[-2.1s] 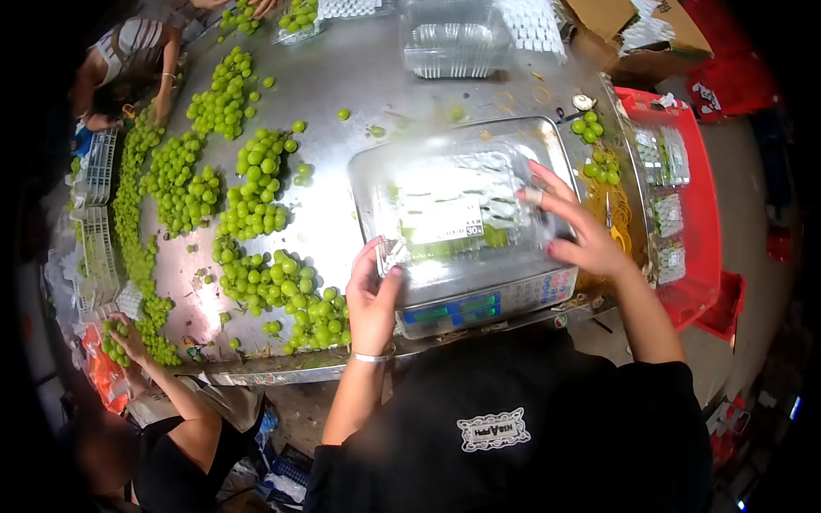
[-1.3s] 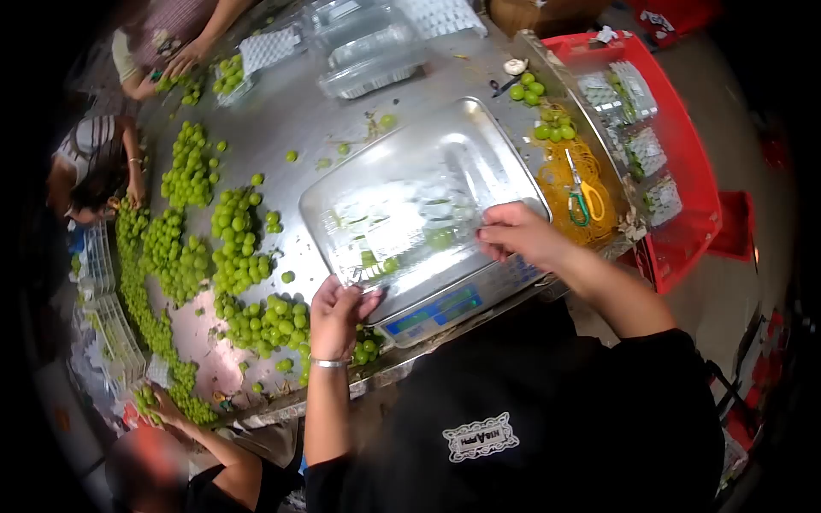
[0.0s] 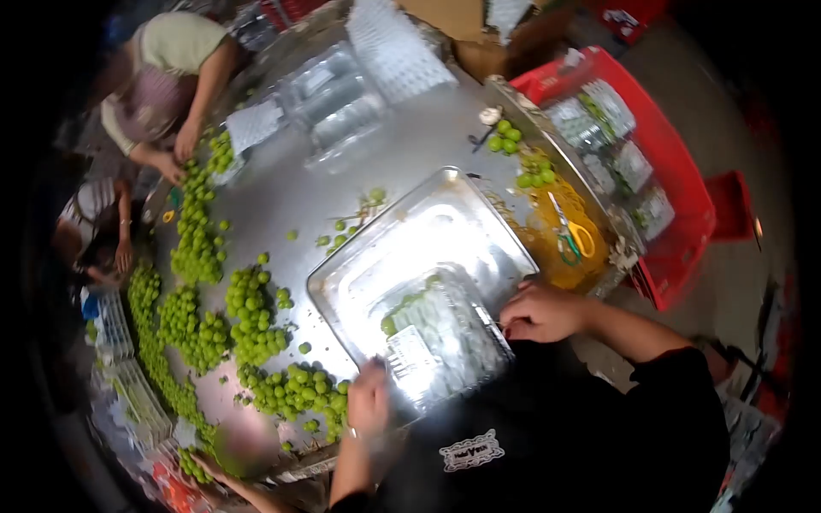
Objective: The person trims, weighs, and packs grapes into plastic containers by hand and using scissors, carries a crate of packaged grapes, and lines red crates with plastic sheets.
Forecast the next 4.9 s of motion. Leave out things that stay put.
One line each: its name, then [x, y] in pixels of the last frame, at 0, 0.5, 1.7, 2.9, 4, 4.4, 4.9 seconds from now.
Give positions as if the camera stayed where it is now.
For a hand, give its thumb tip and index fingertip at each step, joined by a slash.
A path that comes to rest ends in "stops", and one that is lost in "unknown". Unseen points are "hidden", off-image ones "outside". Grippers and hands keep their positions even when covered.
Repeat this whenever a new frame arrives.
clear clamshell box of grapes: [443, 340] [626, 165] [602, 113] stops
clear clamshell box of grapes: hidden hidden hidden hidden [322, 256] [406, 293] [406, 293]
stack of empty clear clamshell boxes: [333, 100] [333, 100] [342, 113] [336, 110] [369, 101] stops
left hand: [384, 379]/[388, 372] [326, 152]/[322, 129] [328, 164]/[334, 158] [306, 146]/[282, 142] [353, 337]/[343, 322] [337, 446]/[350, 429] [316, 453]/[318, 442]
right hand: [506, 338]/[519, 329] [656, 183]/[649, 171] [436, 69]/[435, 57] [339, 126]/[339, 122] [358, 205]/[347, 200] [551, 211]/[536, 199] [572, 247]/[573, 228]

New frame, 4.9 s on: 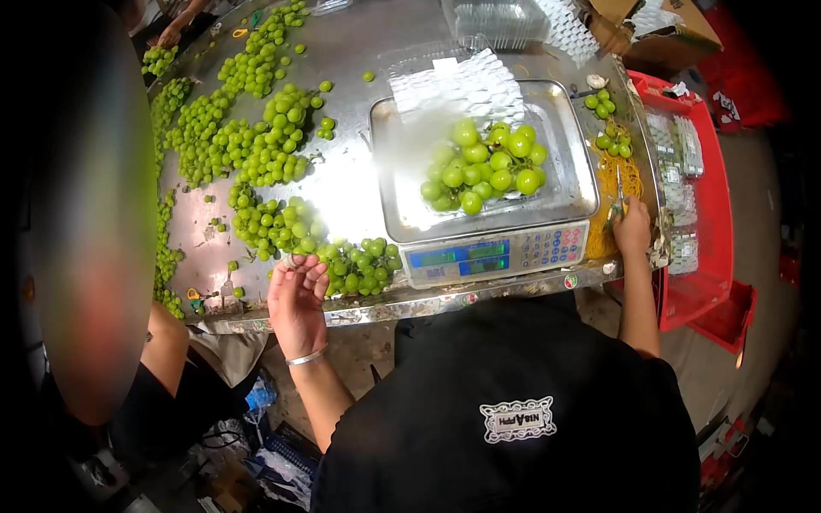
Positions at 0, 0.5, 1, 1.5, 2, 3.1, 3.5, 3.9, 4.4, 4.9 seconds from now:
clear clamshell box of grapes: [477, 154] [477, 154] [477, 154] [477, 154] [477, 154] [477, 154] [477, 154] [477, 154] [481, 159] [481, 173]
yellow and green scissors: [620, 203] [624, 205] [636, 202] [615, 214] [627, 210] [616, 198] [611, 183] [613, 186] [615, 190] [616, 192]
small sprig of green grapes: hidden hidden hidden [306, 233] [343, 232] [432, 156] hidden hidden hidden hidden
left hand: [290, 270]/[300, 259] [319, 275]/[311, 266] [309, 267]/[315, 267] [333, 262]/[329, 248] [334, 207]/[346, 202] [432, 151]/[428, 149] [440, 144]/[430, 151] [425, 168]/[432, 138] [419, 219]/[412, 197] [426, 220]/[423, 209]
right hand: [623, 216]/[630, 200] [630, 215]/[635, 191] [630, 208]/[632, 197] [614, 224]/[621, 208] [627, 218]/[634, 203] [612, 206]/[607, 170] [603, 185]/[601, 154] [583, 91]/[582, 75] [558, 149]/[540, 132] [558, 193]/[557, 201]

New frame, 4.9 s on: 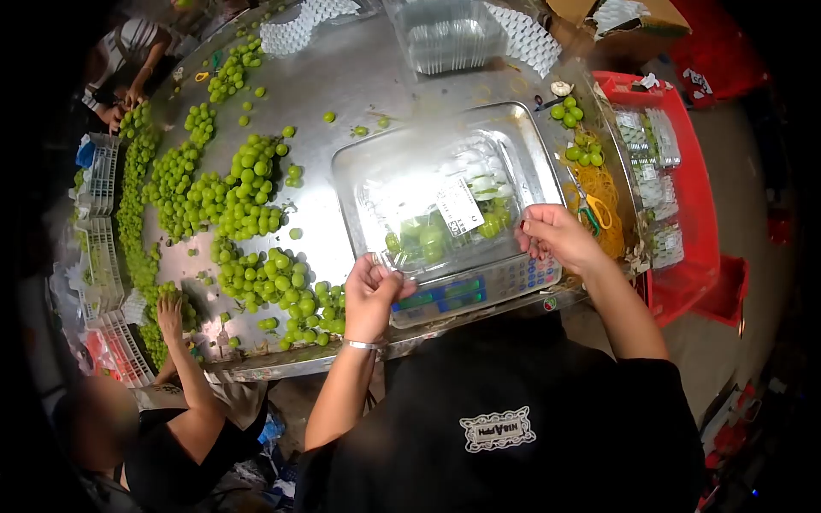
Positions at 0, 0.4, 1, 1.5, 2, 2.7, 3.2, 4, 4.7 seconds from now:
clear clamshell box of grapes: [446, 215] [421, 240] [495, 213] [463, 250] [546, 177] [674, 182] [674, 191] stops
stack of empty clear clamshell boxes: [446, 31] [446, 31] [446, 31] [446, 31] [446, 31] [445, 14] [437, 17] [441, 22] [434, 27]
white foam net sheet: [523, 38] [523, 38] [523, 38] [523, 38] [523, 38] [523, 38] [516, 19] [564, 100] [631, 111]
left hand: [397, 273]/[392, 263] [342, 206]/[356, 200] [524, 250]/[519, 211] [391, 243]/[390, 245] [525, 200]/[519, 156] [423, 53]/[427, 51] [415, 48]/[415, 48] [421, 46]/[422, 46] [355, 71]/[355, 44]
right hand: [525, 229]/[525, 237] [580, 208]/[576, 206] [553, 225]/[556, 223] [536, 199]/[540, 205] [629, 214]/[598, 193] [669, 130]/[676, 121] [543, 55]/[540, 49] [601, 174]/[605, 156] [653, 156]/[648, 143]

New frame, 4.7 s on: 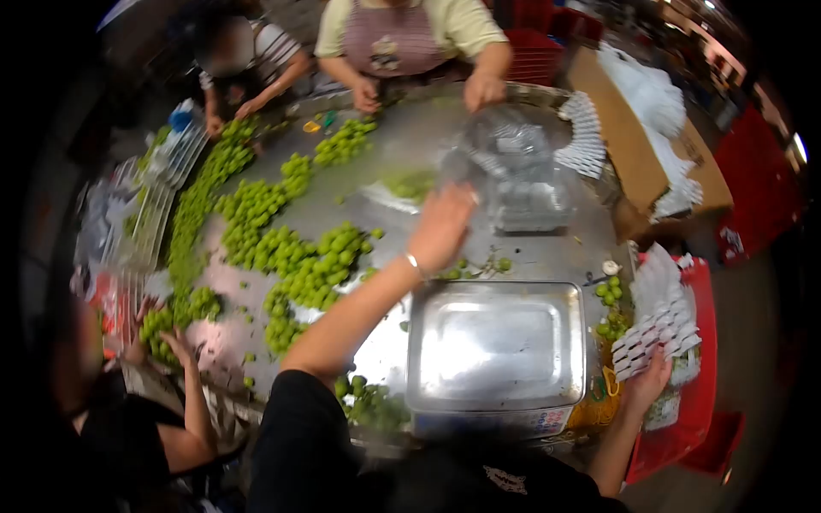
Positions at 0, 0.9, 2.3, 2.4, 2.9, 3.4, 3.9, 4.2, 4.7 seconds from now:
clear clamshell box of grapes: [408, 187] [402, 182] [488, 356] [487, 348] [508, 358] [498, 360] [502, 358] [469, 370] [503, 387]
white foam net sheet: [657, 314] [524, 158] hidden hidden hidden hidden hidden hidden hidden
left hand: [468, 226]/[477, 204] [388, 209]/[385, 211] [416, 379]/[409, 354] [433, 381]/[427, 350] [392, 365]/[408, 343] [434, 385]/[436, 376] [438, 386]/[438, 375] [410, 349]/[421, 343] [471, 326]/[481, 325]
right hand: [663, 348]/[663, 335] [519, 246]/[514, 239] [607, 379]/[612, 364] [605, 371]/[612, 354] [575, 314]/[552, 311] [543, 396]/[540, 396] [544, 398]/[540, 404] [572, 401]/[567, 406] [602, 369]/[602, 366]

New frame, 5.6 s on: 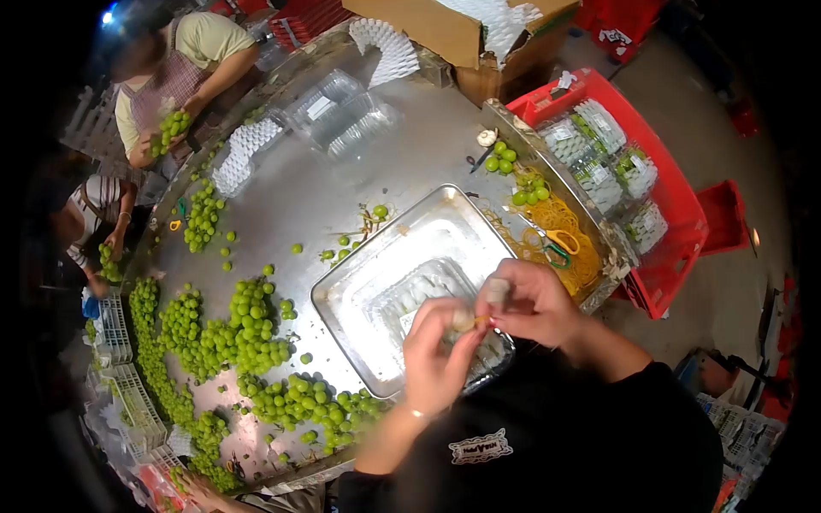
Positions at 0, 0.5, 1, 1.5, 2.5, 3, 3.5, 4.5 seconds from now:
clear clamshell box of grapes: [434, 314] [437, 329] [674, 220] [642, 228] hidden hidden hidden hidden
clear clamshell box of grapes: hidden hidden hidden [234, 164] [234, 164] [275, 202] [296, 222] [422, 304]
yellow and green scissors: [554, 242] [554, 242] [554, 242] [554, 242] hidden hidden hidden [526, 286]
stack of empty clear clamshell boxes: [339, 115] [339, 115] [339, 115] [339, 115] [366, 123] [359, 140] stops
left hand: [483, 334]/[467, 316] [387, 385]/[395, 369] [325, 317]/[334, 298] [364, 265]/[372, 251] [247, 186]/[232, 180] [289, 203]/[281, 187] [265, 260]/[257, 264] [313, 410]/[299, 408]
right hand: [496, 324]/[489, 302] [484, 322]/[484, 306] [687, 243]/[693, 228] [632, 256]/[640, 241] [426, 154]/[418, 146] [408, 160]/[387, 146] [317, 228]/[322, 218] [517, 299]/[506, 284]

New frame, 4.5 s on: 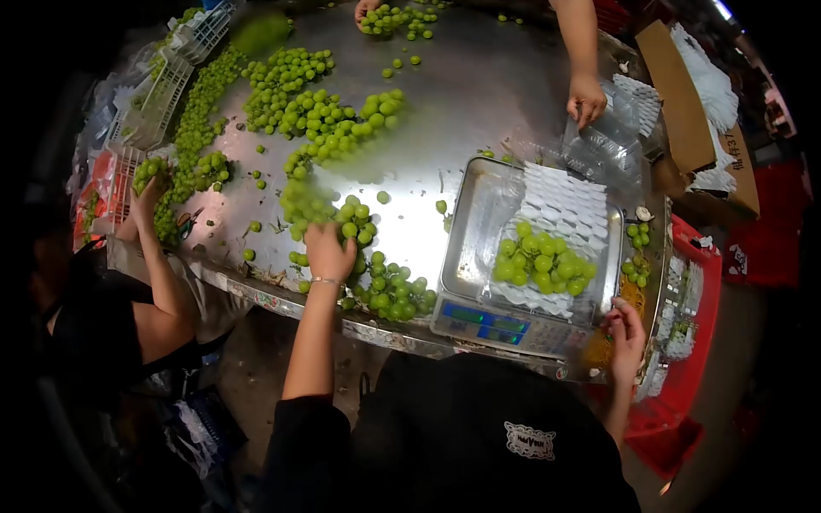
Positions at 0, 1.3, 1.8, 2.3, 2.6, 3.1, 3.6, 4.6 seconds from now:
yellow and green scissors: [608, 318] [626, 320] [629, 323] [629, 320] [629, 320] [639, 328] [610, 350] [602, 337]
bunch of green grapes: [351, 222] [573, 246] [576, 278] [572, 280] [573, 282] [559, 277] [568, 285] [571, 284]
left hand: [348, 240]/[337, 226] [550, 237]/[548, 222] [521, 278]/[534, 271] [530, 291]/[538, 248] [546, 291]/[559, 264] [520, 273]/[527, 246] [552, 278]/[568, 256] [565, 295]/[584, 272]
right hand: [619, 316]/[618, 301] [638, 338]/[635, 325] [639, 347]/[639, 334] [585, 310]/[609, 274] [638, 300]/[649, 285] [637, 334]/[648, 320] [636, 338]/[590, 353] [614, 331]/[583, 345]

